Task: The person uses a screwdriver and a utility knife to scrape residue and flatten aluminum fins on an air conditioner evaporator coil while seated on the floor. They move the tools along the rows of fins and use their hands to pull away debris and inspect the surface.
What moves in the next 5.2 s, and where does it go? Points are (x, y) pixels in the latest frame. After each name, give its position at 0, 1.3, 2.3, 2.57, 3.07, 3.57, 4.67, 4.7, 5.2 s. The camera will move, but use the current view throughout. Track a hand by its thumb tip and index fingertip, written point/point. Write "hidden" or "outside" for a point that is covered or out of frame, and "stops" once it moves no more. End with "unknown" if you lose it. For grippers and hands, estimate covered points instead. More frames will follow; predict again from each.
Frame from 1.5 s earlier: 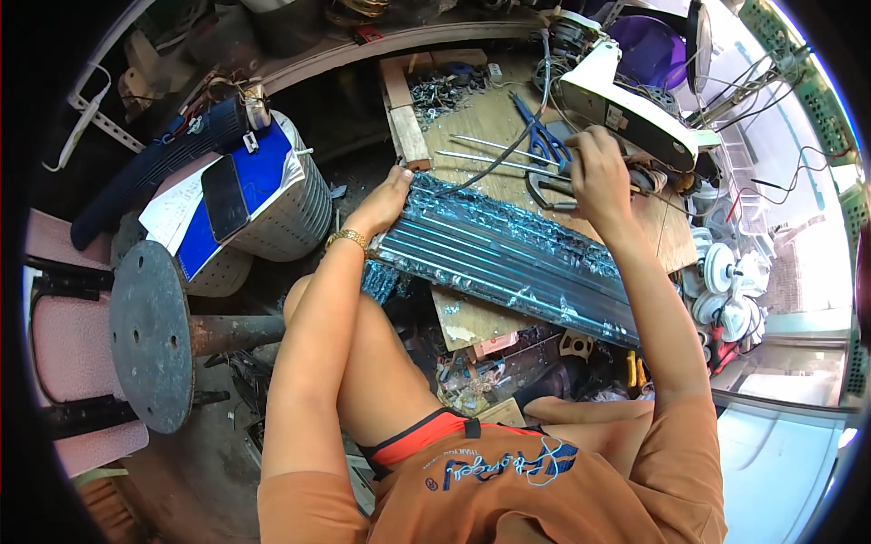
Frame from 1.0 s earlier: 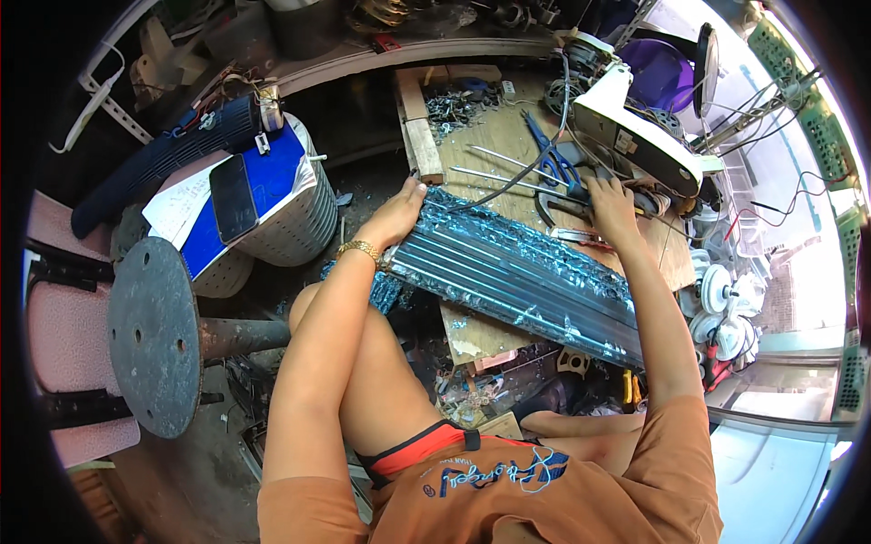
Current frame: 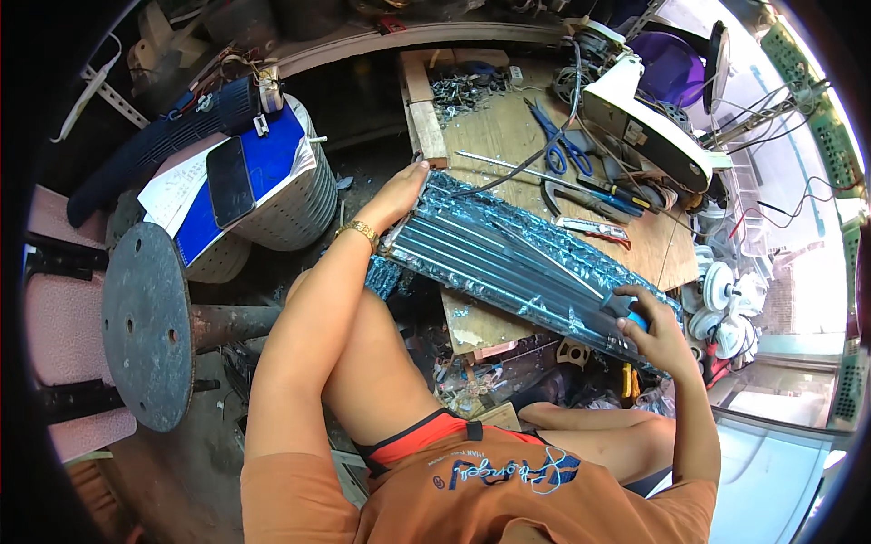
long screwdriver with blue and black handle: (572, 275) (533, 214) (525, 244) (523, 240) (513, 215) (530, 236) (537, 222) (534, 224) (534, 242)
left hand: (427, 161)/(425, 165) (429, 169)/(439, 177) stops
right hand: (622, 326)/(622, 301) (617, 243)/(579, 228) (586, 291)/(566, 254) (588, 289)/(567, 251) (596, 259)/(560, 222) (597, 293)/(574, 252) (603, 282)/(580, 240) (604, 282)/(581, 242) (600, 296)/(580, 256)

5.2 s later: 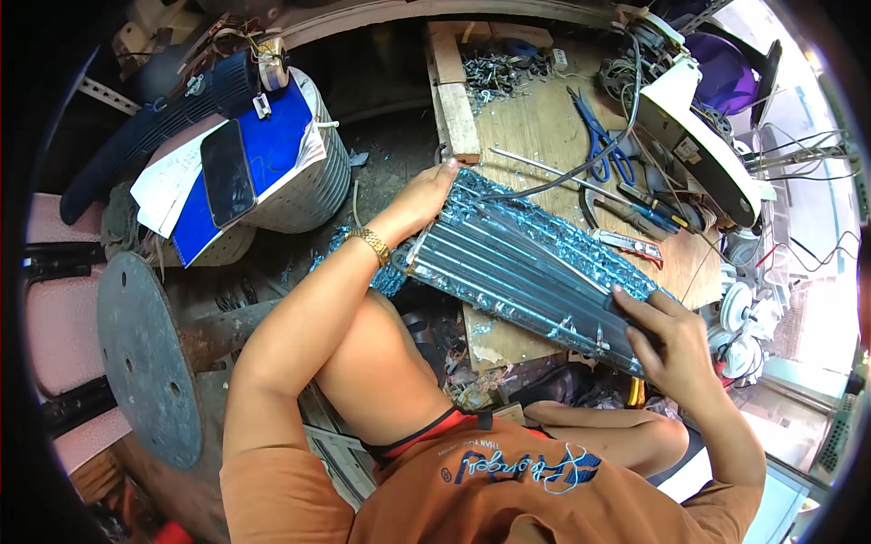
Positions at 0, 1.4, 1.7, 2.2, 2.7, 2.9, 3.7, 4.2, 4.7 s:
long screwdriver with blue and black handle: (572, 269) (573, 280) (572, 284) (571, 293) (577, 278) (570, 267) (567, 280) (562, 260) (594, 289)
right hand: (631, 336)/(619, 293) (636, 342)/(613, 306) (618, 342)/(612, 310) (624, 353)/(617, 321) (637, 329)/(621, 294) (638, 317)/(615, 280) (621, 337)/(612, 299) (621, 315)/(603, 277) (649, 352)/(638, 313)

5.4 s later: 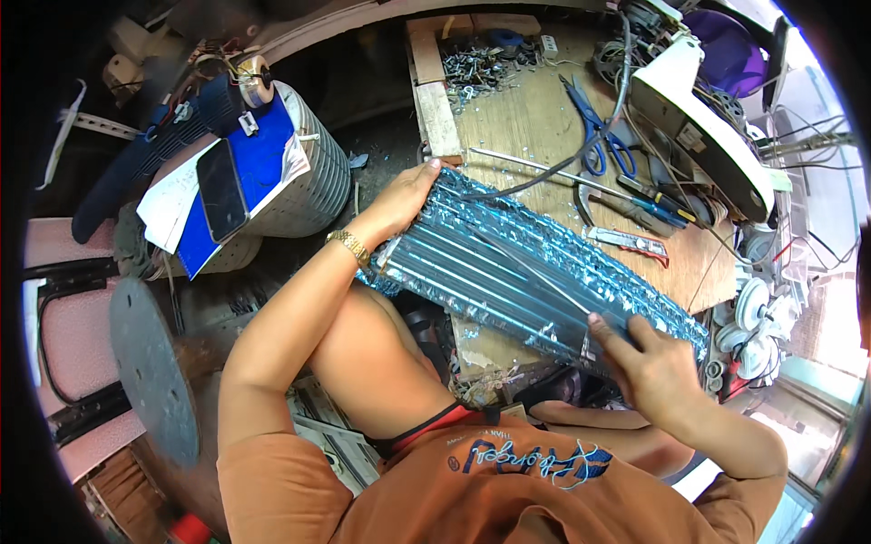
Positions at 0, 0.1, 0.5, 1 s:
long screwdriver with blue and black handle: (561, 292) (559, 290) (581, 298) (561, 288)
right hand: (610, 357)/(595, 322) (607, 359)/(596, 322) (630, 363)/(616, 332) (610, 360)/(595, 325)

